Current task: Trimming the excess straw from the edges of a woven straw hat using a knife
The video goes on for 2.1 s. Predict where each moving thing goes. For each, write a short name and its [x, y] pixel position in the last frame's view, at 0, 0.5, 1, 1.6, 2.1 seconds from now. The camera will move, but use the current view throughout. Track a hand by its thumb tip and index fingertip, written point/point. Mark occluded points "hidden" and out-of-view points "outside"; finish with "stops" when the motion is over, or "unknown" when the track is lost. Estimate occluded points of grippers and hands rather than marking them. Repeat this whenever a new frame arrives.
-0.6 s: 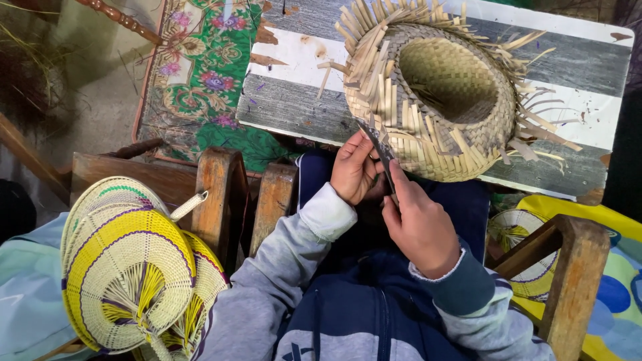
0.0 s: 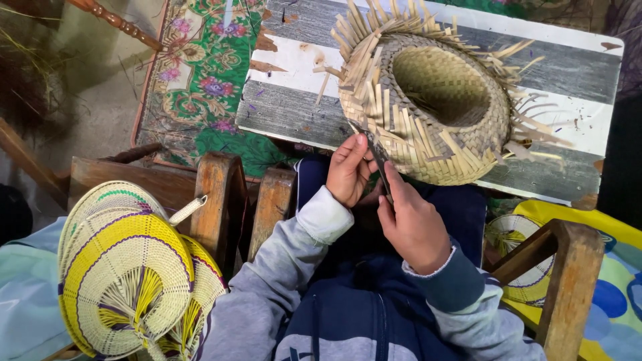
right hand: [385, 198]/[387, 164] [385, 187]/[392, 157] [381, 174]/[365, 172] [408, 133]/[383, 137] [412, 132]/[379, 136]

